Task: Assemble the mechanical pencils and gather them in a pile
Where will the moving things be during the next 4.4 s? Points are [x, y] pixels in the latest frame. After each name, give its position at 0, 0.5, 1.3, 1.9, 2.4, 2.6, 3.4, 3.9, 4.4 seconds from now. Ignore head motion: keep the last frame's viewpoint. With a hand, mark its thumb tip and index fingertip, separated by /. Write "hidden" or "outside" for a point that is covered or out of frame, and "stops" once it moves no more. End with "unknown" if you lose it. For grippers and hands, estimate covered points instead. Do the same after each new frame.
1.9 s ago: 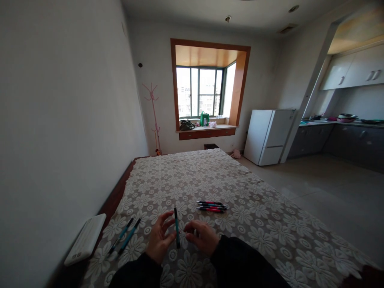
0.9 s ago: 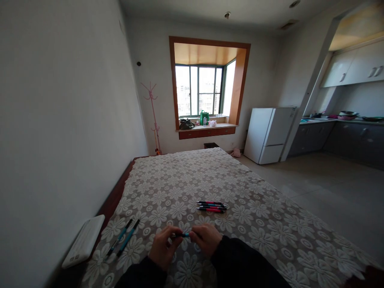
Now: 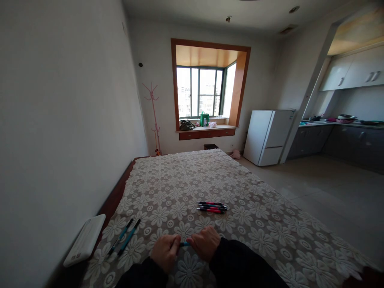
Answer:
blue pencil barrel: [185, 244] [185, 225] [186, 235] [184, 237] [187, 234] stops
left hand: [180, 236]/[178, 255] [175, 228]/[176, 227] [178, 234]/[180, 234] [176, 232]/[175, 247] [179, 235]/[180, 239] [181, 235]/[181, 231] [179, 234]/[179, 245] [179, 238]/[180, 239] [180, 238]/[181, 236]
right hand: [188, 239]/[196, 245] [193, 227]/[191, 222] [191, 239]/[193, 241] [189, 241]/[191, 241] [190, 238]/[190, 237] stops

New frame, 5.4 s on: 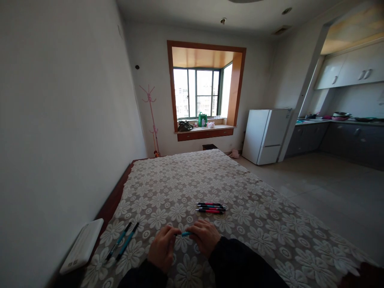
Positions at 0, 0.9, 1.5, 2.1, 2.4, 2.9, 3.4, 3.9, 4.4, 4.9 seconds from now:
thin white refill tube: hidden hidden hidden hidden hidden hidden [182, 235] [184, 237] [186, 240] [188, 242]
left hand: [174, 235]/[182, 234] [165, 230]/[171, 228] [177, 238]/[186, 234] [176, 238]/[185, 234] [176, 240]/[187, 232] [175, 245]/[189, 231] [175, 237]/[181, 224] [170, 236]/[174, 238] [180, 245]/[182, 244] [174, 248]/[176, 245]
right hand: [190, 236]/[187, 233] [194, 234]/[190, 232] [189, 235]/[188, 235] [191, 235]/[185, 233] [192, 234]/[185, 233] [193, 234]/[185, 234] [193, 234]/[186, 235] [194, 237]/[184, 240] [193, 243]/[183, 243] [192, 243]/[190, 241]

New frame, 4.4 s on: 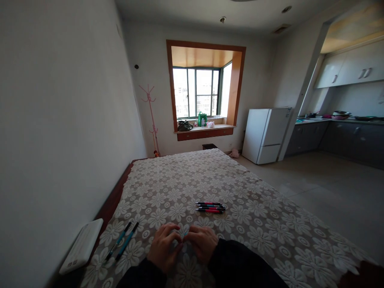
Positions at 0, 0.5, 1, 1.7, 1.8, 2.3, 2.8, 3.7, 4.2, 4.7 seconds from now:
blue pencil barrel: [189, 233] [187, 233] [187, 229] [190, 228] [192, 230] [194, 229] [199, 222] [197, 234] hidden hidden
thin white refill tube: [186, 240] [188, 242] [188, 242] [188, 242] [188, 242] [188, 242] [188, 242] [188, 242] [188, 242] [188, 247]
left hand: [180, 245]/[181, 243] [174, 248]/[176, 245] [171, 251]/[175, 247] [171, 252]/[176, 247] [171, 251]/[176, 247] [171, 251]/[176, 247] [172, 250]/[178, 244] [182, 247]/[182, 244] [181, 247]/[182, 247] [181, 251]/[181, 250]
right hand: [193, 243]/[183, 242] [192, 243]/[190, 241] [191, 241]/[190, 238] [196, 228]/[193, 228] [196, 230]/[191, 229] [199, 230]/[191, 228] [205, 226]/[197, 223] [193, 241]/[193, 239] [195, 229]/[189, 225] [195, 233]/[194, 234]

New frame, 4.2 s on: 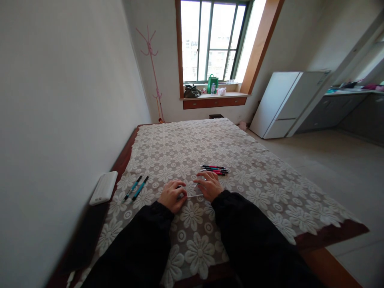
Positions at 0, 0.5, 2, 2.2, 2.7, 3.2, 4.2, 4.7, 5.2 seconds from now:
black pencil grip section: [181, 194] [180, 197] [176, 189] stops
left hand: [185, 197]/[186, 197] [185, 199]/[185, 199] [171, 201]/[172, 197] [175, 201]/[174, 197] [177, 194]/[176, 195] stops
right hand: [198, 185]/[193, 183] [197, 189]/[197, 189] [200, 194]/[198, 195] [199, 195]/[198, 195] [199, 191]/[200, 192] [200, 193]/[199, 193] [199, 189]/[198, 189] [198, 190]/[198, 190] [203, 187]/[203, 188]

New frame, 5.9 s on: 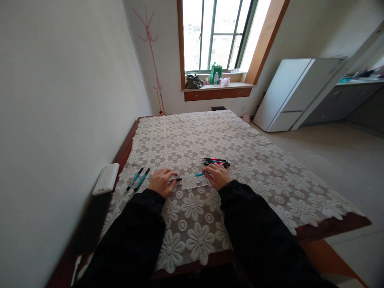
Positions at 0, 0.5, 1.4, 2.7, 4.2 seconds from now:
blue pencil barrel: [200, 174] [203, 174] [199, 174] [199, 180] [192, 184]
left hand: [175, 180]/[177, 175] [172, 177]/[176, 176] [179, 177]/[180, 176] [186, 188]/[186, 189] [188, 185]/[188, 184]
right hand: [205, 174]/[203, 173] [205, 173]/[204, 173] [201, 176]/[203, 175] [198, 183]/[198, 182] [193, 186]/[190, 184]

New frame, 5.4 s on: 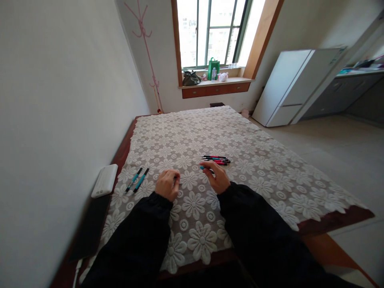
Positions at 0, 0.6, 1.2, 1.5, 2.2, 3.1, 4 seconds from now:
blue pencil barrel: [203, 168] [200, 176] [197, 178] [197, 180] [196, 180] [193, 182] hidden
left hand: [178, 179]/[180, 178] [176, 177]/[178, 177] [185, 182]/[187, 182] [186, 184]/[188, 183] [185, 183]/[189, 183] [187, 184]/[188, 180] [181, 183]/[182, 183]
right hand: [205, 170]/[200, 167] [201, 176]/[196, 174] [198, 180]/[194, 178] [196, 181]/[193, 181] [194, 182]/[193, 181] [195, 183]/[191, 182] [198, 181]/[194, 181]

